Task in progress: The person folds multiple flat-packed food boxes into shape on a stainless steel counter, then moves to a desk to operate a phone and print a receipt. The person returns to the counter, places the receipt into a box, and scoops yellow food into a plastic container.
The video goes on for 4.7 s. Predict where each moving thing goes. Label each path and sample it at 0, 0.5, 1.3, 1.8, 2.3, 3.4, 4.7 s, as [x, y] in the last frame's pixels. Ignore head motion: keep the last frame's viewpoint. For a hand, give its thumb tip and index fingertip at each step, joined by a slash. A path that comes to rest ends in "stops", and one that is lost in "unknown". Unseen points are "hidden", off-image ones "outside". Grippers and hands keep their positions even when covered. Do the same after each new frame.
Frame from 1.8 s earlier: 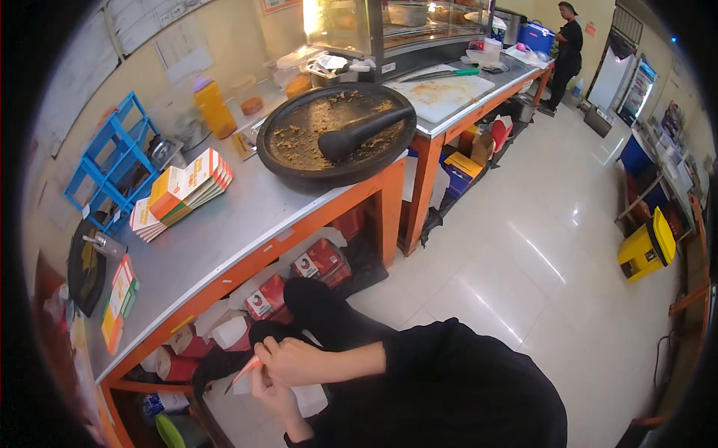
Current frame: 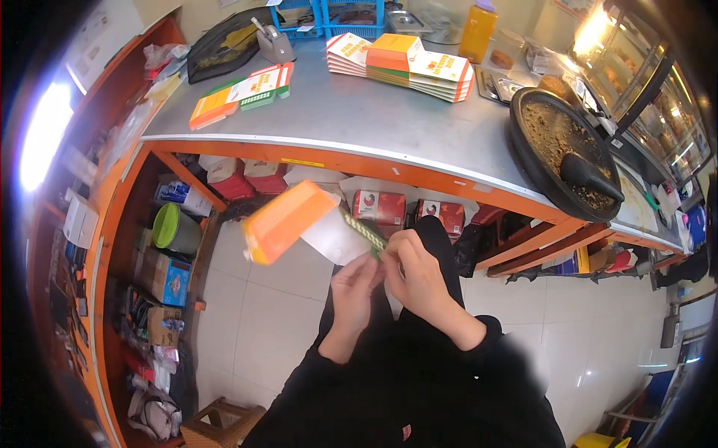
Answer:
folded orange, green and white food box: [320, 227] [332, 237] [357, 281] [380, 299] [398, 307] [367, 180] [407, 67]
left hand: [371, 262]/[378, 250] [378, 277]/[381, 274] [402, 302]/[405, 291] [361, 253]/[363, 243] [383, 262]/[381, 274] [320, 168]/[324, 150] [366, 64]/[358, 53]
right hand: [388, 258]/[392, 251] [389, 280]/[401, 275] [406, 281]/[406, 271] [406, 250]/[404, 242] [403, 230]/[413, 253] [383, 207]/[365, 179] [421, 66]/[420, 50]

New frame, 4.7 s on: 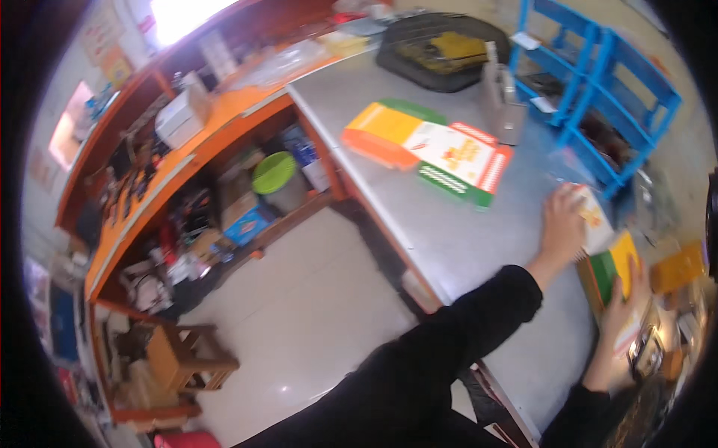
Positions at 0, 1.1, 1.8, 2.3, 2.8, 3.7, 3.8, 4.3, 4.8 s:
brown woven plastic stool: [188, 357] [188, 357] [188, 357] [161, 349] [103, 298] stops
left hand: [579, 220]/[581, 198] [219, 362]/[221, 364] [209, 363]/[212, 366] [160, 312]/[164, 316] [127, 266]/[133, 270] [116, 248]/[119, 250] stops
right hand: [621, 277]/[633, 257] [351, 159]/[350, 139] [147, 209]/[147, 191] [146, 209]/[152, 190] [147, 215]/[151, 196] [141, 219]/[148, 202] [140, 218]/[148, 201] [140, 214]/[146, 196] [140, 201]/[145, 185]

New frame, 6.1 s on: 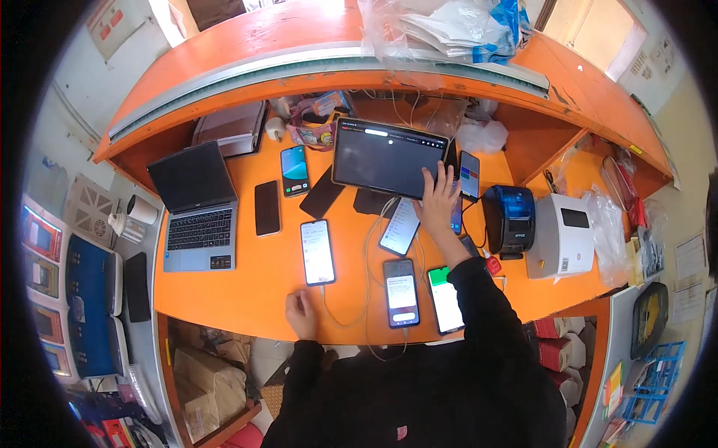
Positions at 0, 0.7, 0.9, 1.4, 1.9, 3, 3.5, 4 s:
left hand: [303, 292]/[304, 295] [302, 291]/[304, 294] [301, 293]/[303, 295] [302, 293]/[305, 295] [303, 294]/[305, 295] [353, 267]/[354, 263] [497, 207]/[492, 192] [504, 203]/[496, 200]
right hand: [416, 200]/[426, 169] [379, 309]/[378, 298] [383, 348]/[383, 341] [447, 334]/[469, 323] [429, 344]/[448, 330] [506, 269]/[519, 257] [498, 251]/[524, 234] [500, 256]/[524, 236]

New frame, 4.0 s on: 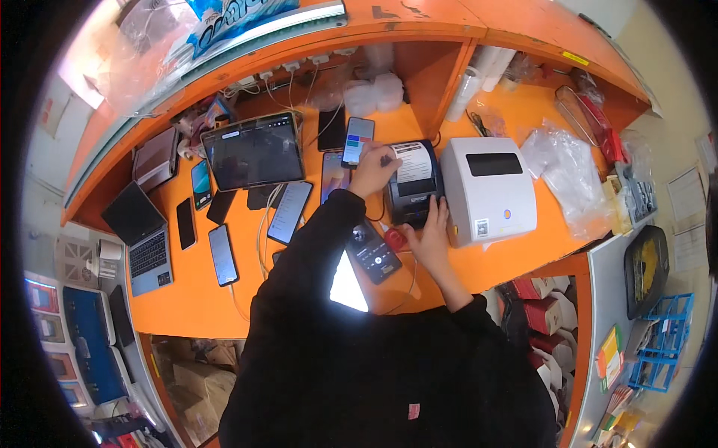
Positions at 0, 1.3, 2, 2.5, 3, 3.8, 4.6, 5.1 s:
printed paper receipt: [411, 161] [408, 152] [381, 286] [354, 248] [308, 247] [286, 178] [308, 180] [313, 191]
small clear plastic container: hidden hidden hidden hidden hidden [336, 175] [348, 189] [353, 198]
left hand: [399, 164]/[391, 163] [400, 161]/[394, 138] [402, 201]/[395, 152] [360, 248]/[365, 228] [327, 263]/[338, 245] [326, 177]/[317, 167] [337, 190]/[336, 179] [346, 197]/[347, 196]
right hand: [407, 225]/[435, 197] [422, 150]/[419, 113] [411, 298]/[394, 288] [354, 186]/[363, 163] [377, 90]/[386, 79] [315, 149]/[323, 178] [365, 108]/[363, 97] [367, 107]/[370, 89]

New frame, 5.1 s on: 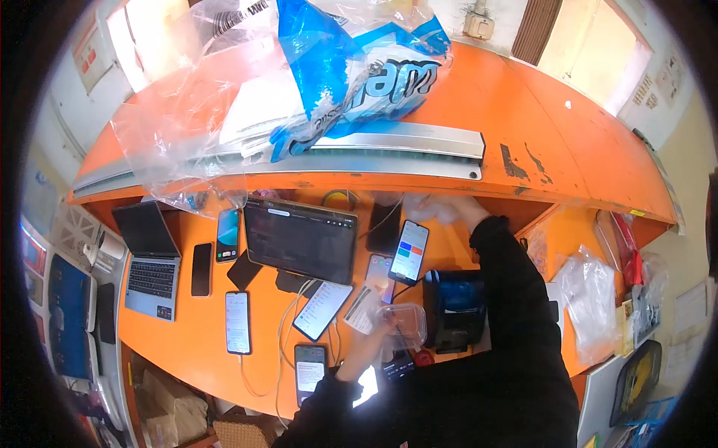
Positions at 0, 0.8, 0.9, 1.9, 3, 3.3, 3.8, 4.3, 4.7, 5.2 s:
printed paper receipt: [363, 309] [360, 316] [358, 315] [502, 437] [610, 446] outside hidden hidden hidden hidden
small clear plastic container: [403, 326] [402, 328] [401, 328] outside [602, 420] [610, 424] stops
left hand: [393, 319]/[390, 312] [390, 324]/[382, 302] [389, 324]/[380, 299] [493, 431]/[494, 433] [603, 440]/[601, 440] [603, 445]/[601, 447] unknown
right hand: [426, 209]/[432, 188] [426, 204]/[434, 181] [426, 204]/[435, 181] outside [599, 413]/[609, 414] [609, 447]/[604, 444] unknown

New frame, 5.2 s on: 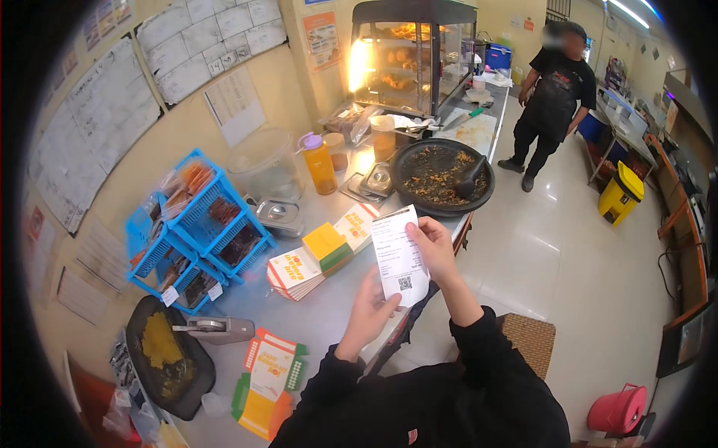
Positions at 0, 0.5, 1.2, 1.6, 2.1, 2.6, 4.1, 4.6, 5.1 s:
stack of folded food boxes: [331, 260] [331, 260] [333, 255] [336, 253] [336, 261] [334, 256] [324, 246] stops
flat unfolded food box blanks: [268, 383] [268, 383] [268, 383] [268, 383] [268, 383] [268, 383] [397, 349] [533, 350] [532, 348]
printed paper receipt: [401, 256] [328, 280] [365, 285] [361, 275] [358, 269] stops
left hand: [399, 297]/[379, 264] [352, 317]/[336, 286] [335, 262]/[318, 231] [345, 257]/[328, 228] [330, 259]/[300, 246] [328, 253]/[295, 239] [284, 341]/[292, 339] [378, 345]/[377, 338] [359, 338]/[350, 332]
right hand: [409, 226]/[405, 231] [358, 247]/[355, 248] [373, 279]/[371, 268] [365, 270]/[363, 261] [357, 230]/[371, 225] [347, 227]/[362, 218] [455, 365]/[455, 352] [533, 378]/[528, 376] [491, 380]/[498, 371]

